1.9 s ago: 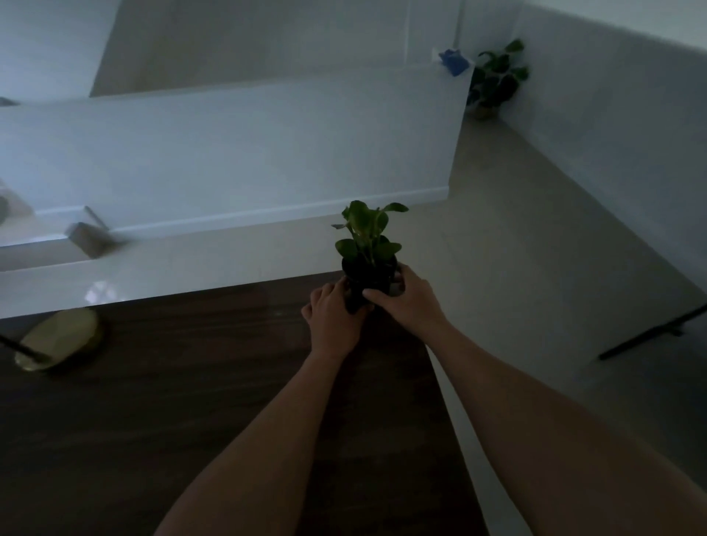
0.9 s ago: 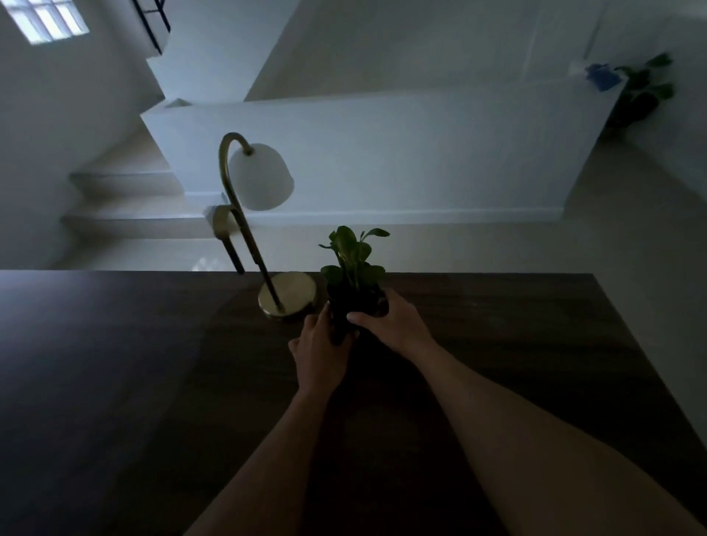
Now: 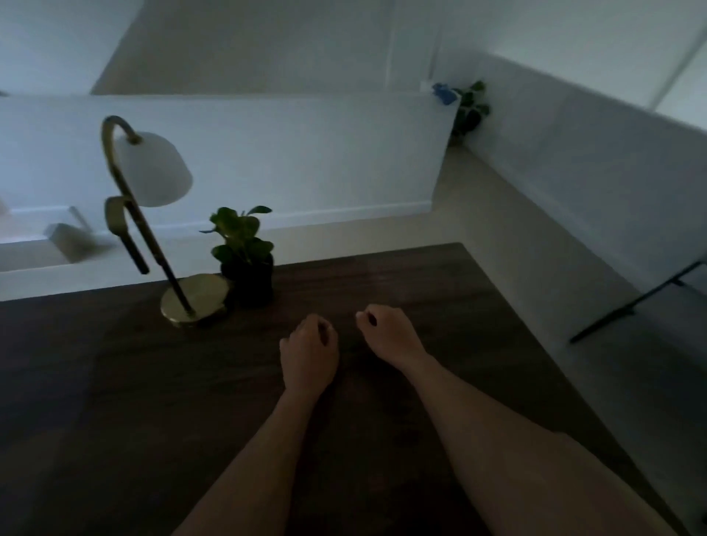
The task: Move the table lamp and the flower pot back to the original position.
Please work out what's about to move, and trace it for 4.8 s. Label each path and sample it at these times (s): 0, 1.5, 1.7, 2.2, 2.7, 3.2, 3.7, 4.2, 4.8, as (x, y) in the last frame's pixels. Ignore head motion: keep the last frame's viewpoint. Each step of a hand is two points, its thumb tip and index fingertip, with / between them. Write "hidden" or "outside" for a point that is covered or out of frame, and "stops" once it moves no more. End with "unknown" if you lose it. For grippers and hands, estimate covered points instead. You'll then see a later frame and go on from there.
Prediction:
green rag: hidden (454, 325) (448, 282) (452, 280) (432, 284) (388, 274) (380, 284) (452, 305) (521, 380)
left hand: (323, 329)/(324, 330) (370, 310)/(362, 295) (369, 305)/(361, 290) (360, 309)/(352, 294) (369, 336)/(337, 313) (367, 338)/(335, 317) (364, 338)/(333, 317) (383, 339)/(342, 323) (431, 363)/(397, 333)
right hand: (353, 311)/(356, 329) (433, 324)/(445, 293) (437, 277)/(451, 262) (446, 277)/(445, 259) (435, 278)/(426, 266) (384, 270)/(385, 267) (374, 281)/(365, 274) (442, 309)/(428, 295) (512, 389)/(495, 362)

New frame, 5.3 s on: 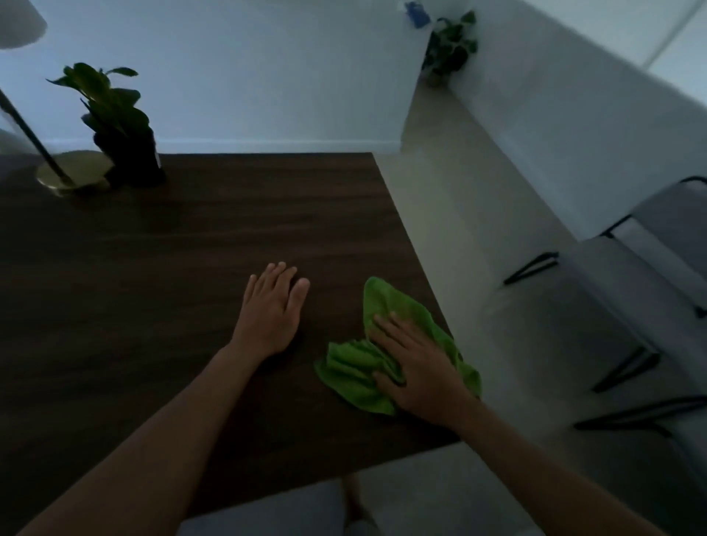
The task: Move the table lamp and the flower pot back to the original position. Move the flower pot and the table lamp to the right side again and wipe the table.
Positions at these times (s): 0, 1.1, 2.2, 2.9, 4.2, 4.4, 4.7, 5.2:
small plant in black pot: (123, 133) (123, 133) (123, 133) (126, 133) (306, 237) (312, 239) (304, 249) (294, 259)
green rag: (392, 350) (385, 405) hidden hidden (381, 404) stops
left hand: (300, 281)/(292, 266) (289, 344)/(277, 315) (86, 205)/(70, 184) (120, 168)/(119, 150) (304, 283)/(279, 247) (304, 288)/(286, 250) (292, 290)/(280, 255) (278, 300)/(268, 264)
right hand: (373, 362)/(373, 325) (370, 368)/(399, 336) (128, 204)/(139, 206) (127, 157)/(150, 142) (303, 260)/(329, 239) (308, 264)/(335, 245) (296, 278)/(327, 252) (282, 293)/(318, 264)

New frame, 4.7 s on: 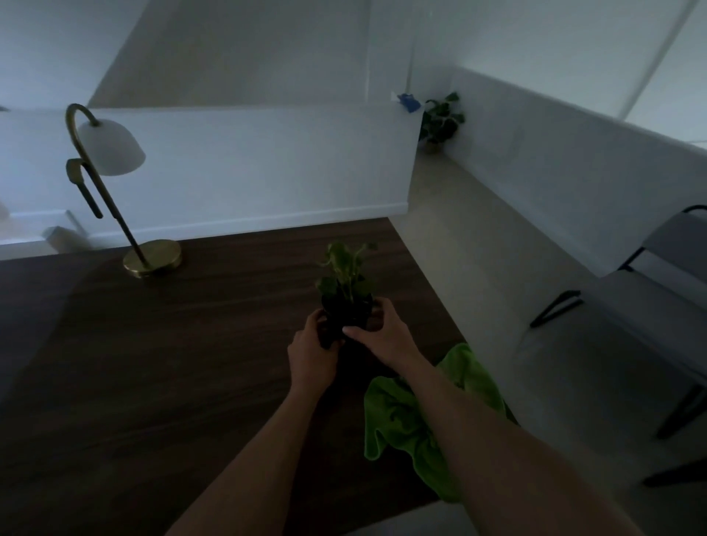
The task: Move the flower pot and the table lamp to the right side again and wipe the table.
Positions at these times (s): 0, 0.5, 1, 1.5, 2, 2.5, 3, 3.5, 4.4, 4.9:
brass table lamp with white shade: (107, 196) (107, 196) (107, 196) (107, 196) (109, 189) (119, 186) (131, 178) (186, 199) (250, 268) (256, 273)
left hand: (337, 340)/(324, 310) (326, 350)/(315, 319) (261, 327)/(258, 331) (141, 297)/(136, 297) (139, 284)/(112, 274) (163, 271)/(122, 264) (187, 270)/(143, 264) (228, 302)/(188, 289) (279, 371)/(236, 350) (287, 369)/(244, 347)
right hand: (342, 328)/(365, 304) (332, 341)/(358, 315) (280, 353)/(298, 373) (166, 276)/(175, 290) (129, 242)/(140, 231) (129, 238)/(134, 233) (149, 233)/(155, 227) (199, 260)/(204, 250) (257, 323)/(264, 313) (266, 323)/(272, 316)

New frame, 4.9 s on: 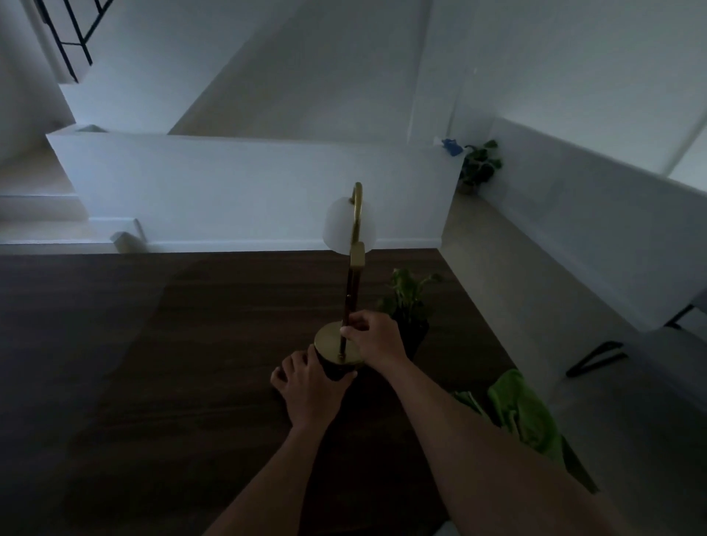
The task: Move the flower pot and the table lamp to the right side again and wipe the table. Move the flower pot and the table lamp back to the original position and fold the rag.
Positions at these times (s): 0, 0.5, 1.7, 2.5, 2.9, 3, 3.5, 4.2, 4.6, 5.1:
green rag: (515, 418) (515, 418) (503, 444) (576, 301) (611, 314) (619, 328) (608, 325) (619, 317) (572, 319) (553, 272)
left hand: (354, 371)/(315, 347) (355, 372)/(316, 350) (443, 417)/(426, 402) (478, 264)/(461, 264) (574, 206)/(566, 215) (582, 209)/(565, 226) (562, 217)/(531, 231) (565, 281)/(559, 277) (493, 242)/(491, 240) (485, 234)/(487, 233)
right hand: (342, 326)/(346, 321) (342, 331)/(345, 328) (474, 397)/(481, 407) (636, 231)/(621, 238) (615, 214)/(609, 218) (608, 214)/(603, 219) (579, 241)/(568, 225) (586, 215)/(578, 220) (570, 234)/(561, 239) (566, 242)/(554, 244)

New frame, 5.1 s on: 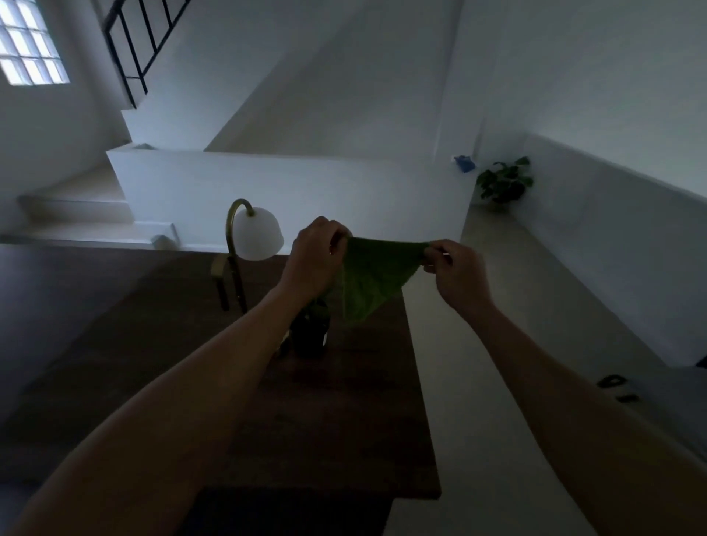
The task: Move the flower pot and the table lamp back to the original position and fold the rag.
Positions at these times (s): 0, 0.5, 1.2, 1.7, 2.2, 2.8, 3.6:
green rag: (378, 273) (380, 391) (382, 407) (382, 436) stops
left hand: (342, 239)/(347, 238) (345, 406)/(348, 406) (350, 367)/(355, 369) (373, 399)/(371, 370) (377, 428)/(375, 392) (330, 404)/(324, 369) (275, 422)/(269, 381)
right hand: (429, 250)/(422, 252) (429, 406)/(430, 414) (417, 376)/(420, 387) (375, 392)/(379, 371) (382, 427)/(384, 392) (338, 396)/(347, 357) (279, 431)/(304, 389)

